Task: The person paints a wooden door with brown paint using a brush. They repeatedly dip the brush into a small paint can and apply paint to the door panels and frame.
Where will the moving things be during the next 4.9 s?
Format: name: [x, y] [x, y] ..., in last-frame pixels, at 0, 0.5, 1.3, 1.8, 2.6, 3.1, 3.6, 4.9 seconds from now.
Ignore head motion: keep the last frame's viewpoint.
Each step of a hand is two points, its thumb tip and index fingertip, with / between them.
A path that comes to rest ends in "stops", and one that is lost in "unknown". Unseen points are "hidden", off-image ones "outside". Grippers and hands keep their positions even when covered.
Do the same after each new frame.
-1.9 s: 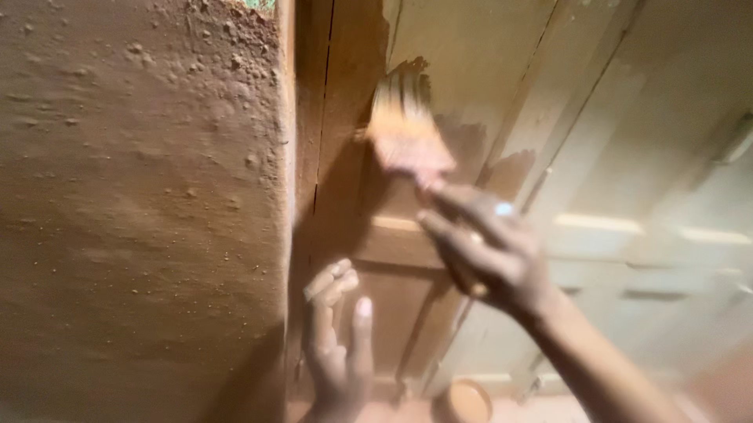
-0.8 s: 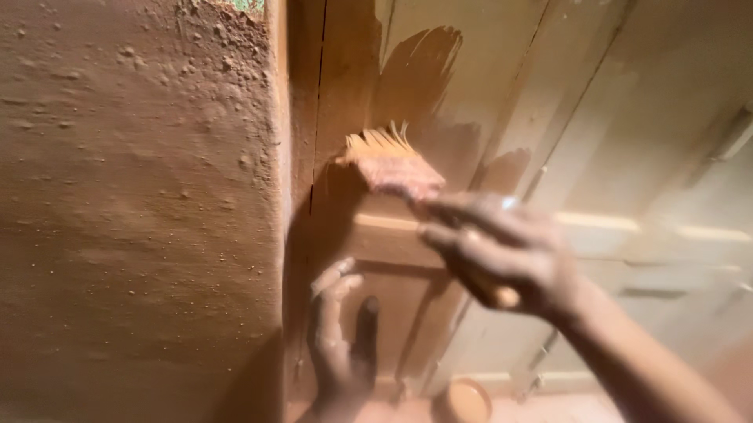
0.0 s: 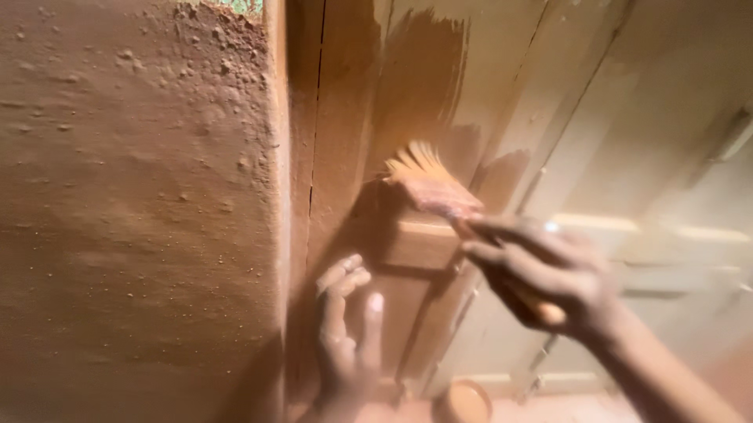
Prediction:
wooden-handled paintbrush: [451, 209] [552, 122] [548, 163] [584, 155] [571, 167] [534, 226] [584, 128] [483, 238]
left hand: [372, 297]/[368, 277] [396, 246]/[381, 209] [407, 227]/[392, 186] [415, 230]/[398, 186] [426, 238]/[410, 196] [420, 248]/[406, 208] [414, 256]/[401, 217] [406, 263]/[393, 227]
right hand: [476, 253]/[467, 247] [542, 172]/[535, 166] [555, 211]/[548, 202] [604, 200]/[606, 195] [596, 196]/[597, 195] [550, 266]/[540, 257] [608, 165]/[606, 161] [489, 284]/[485, 261]

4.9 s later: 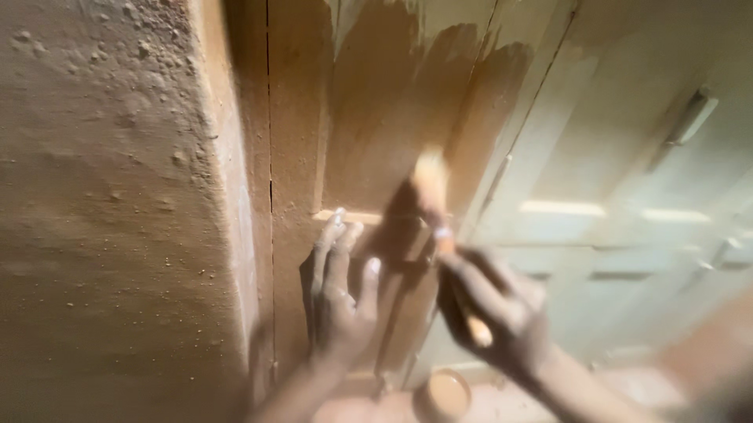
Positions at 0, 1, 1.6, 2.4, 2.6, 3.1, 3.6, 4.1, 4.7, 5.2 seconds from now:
wooden-handled paintbrush: [441, 231] [345, 109] [388, 55] [385, 180] [403, 57] [314, 135] [301, 114] [286, 91] [292, 67] [368, 310]
left hand: [369, 262]/[355, 226] [363, 251]/[342, 204] [352, 251]/[337, 208] [323, 260]/[307, 230] [321, 261]/[301, 231] [314, 274]/[295, 234] [319, 285]/[294, 251] [312, 296]/[291, 262] [316, 307]/[295, 275] [325, 365]/[311, 339]
right hand: [450, 277]/[444, 255] [361, 165]/[358, 146] [387, 100]/[374, 76] [398, 211]/[395, 213] [436, 89]/[433, 90] [316, 182]/[310, 178] outside [311, 102]/[308, 95] [332, 99]/[316, 85] [402, 350]/[396, 327]

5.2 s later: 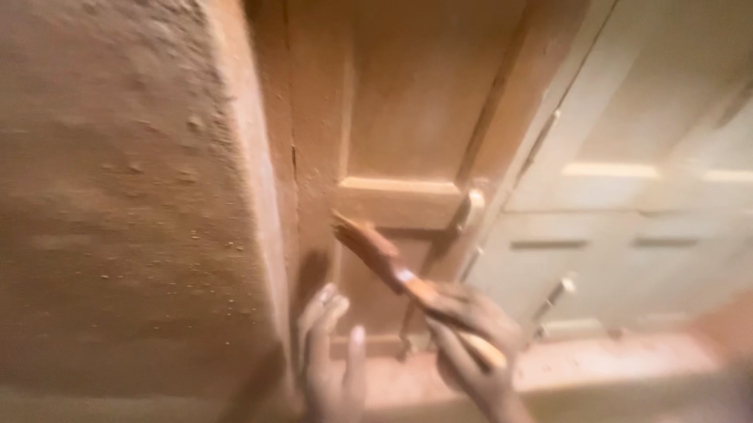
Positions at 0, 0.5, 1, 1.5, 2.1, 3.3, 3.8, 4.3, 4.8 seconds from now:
wooden-handled paintbrush: [404, 277] [555, 389] [523, 364] [501, 351] [519, 347] [515, 399] [512, 405] [520, 396] [577, 329]
left hand: [355, 331]/[342, 304] [414, 396]/[401, 372] [459, 403]/[446, 386] [471, 418]/[457, 402] [453, 414]/[444, 401] [418, 403]/[413, 391] [406, 407]/[404, 399] [399, 417]/[399, 411] [484, 332]/[472, 303]
right hand: [439, 321]/[434, 298] [589, 413]/[592, 406] [535, 364]/[534, 361] [500, 341]/[502, 340] [525, 344]/[526, 341] outside/[541, 422] outside outside [630, 375]/[625, 357]

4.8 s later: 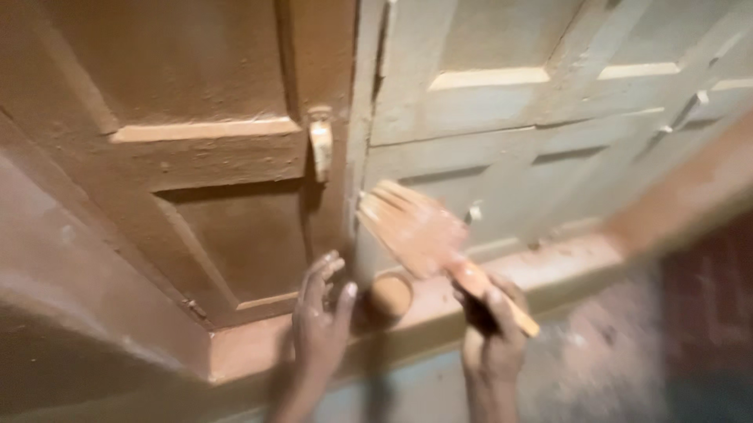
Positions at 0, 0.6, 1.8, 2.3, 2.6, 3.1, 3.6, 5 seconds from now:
wooden-handled paintbrush: [449, 258] [490, 217] [450, 228] [394, 259] [401, 244] [386, 262] [364, 276] [382, 281]
left hand: [349, 286]/[336, 256] [385, 245]/[365, 225] [327, 257]/[317, 237] [319, 268]/[308, 244] [327, 264]/[309, 237] [320, 261]/[309, 235] [324, 267]/[309, 244] [333, 273]/[320, 250]
right hand: [497, 294]/[495, 277] [488, 260]/[495, 251] [447, 270]/[459, 262] [402, 304]/[407, 296] [407, 299]/[413, 291] [400, 292]/[402, 284] [376, 316]/[375, 300] [391, 315]/[393, 305]

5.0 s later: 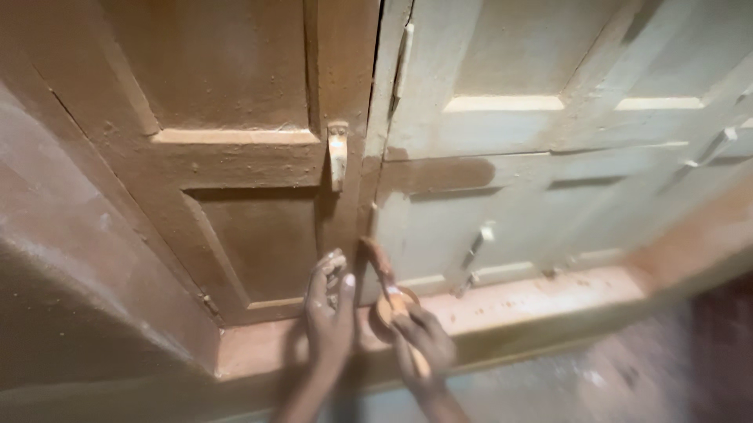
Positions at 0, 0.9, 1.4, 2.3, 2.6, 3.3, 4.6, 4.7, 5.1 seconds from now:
wooden-handled paintbrush: [392, 293] [402, 254] [535, 243] [539, 225] [530, 236] [497, 248] [459, 249] [413, 256] [409, 273]
left hand: [346, 278]/[337, 256] [366, 275]/[357, 252] [397, 268]/[390, 247] [446, 265]/[434, 243] [441, 263]/[430, 243] [423, 264]/[412, 244] [358, 273]/[347, 251] [355, 276]/[344, 253] [337, 294]/[328, 270]
right hand: [398, 327]/[400, 317] [404, 304]/[411, 294] [520, 277]/[531, 270] [533, 265]/[542, 254] [539, 279]/[546, 271] [504, 290]/[511, 283] [454, 289]/[460, 279] [416, 297]/[419, 288] [407, 313]/[410, 306]

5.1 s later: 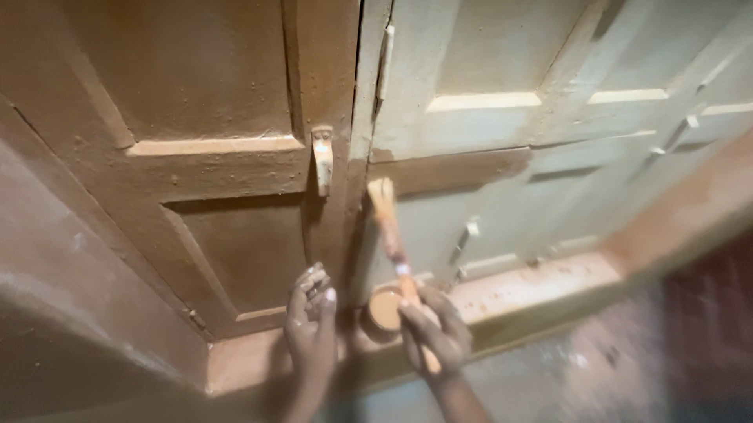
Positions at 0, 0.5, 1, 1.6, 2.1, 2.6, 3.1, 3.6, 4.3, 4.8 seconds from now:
wooden-handled paintbrush: [401, 268] [418, 265] [405, 290] [429, 270] [420, 282] [389, 299] [422, 280] [411, 292] [427, 295] [445, 265]
left hand: [329, 293]/[319, 270] [340, 301]/[331, 279] [358, 292]/[343, 271] [368, 291]/[364, 278] [367, 292]/[365, 285] [340, 295]/[341, 293] [350, 293]/[350, 286] [363, 288]/[359, 279] [377, 283]/[369, 271] [380, 284]/[372, 272]
right hand: [402, 308]/[404, 300] [423, 305]/[424, 297] [419, 330]/[413, 320] [438, 306]/[439, 300] [431, 310]/[432, 299] [405, 335]/[397, 323] [430, 321]/[432, 311] [425, 322]/[427, 313] [440, 322]/[439, 311] [459, 299]/[464, 291]

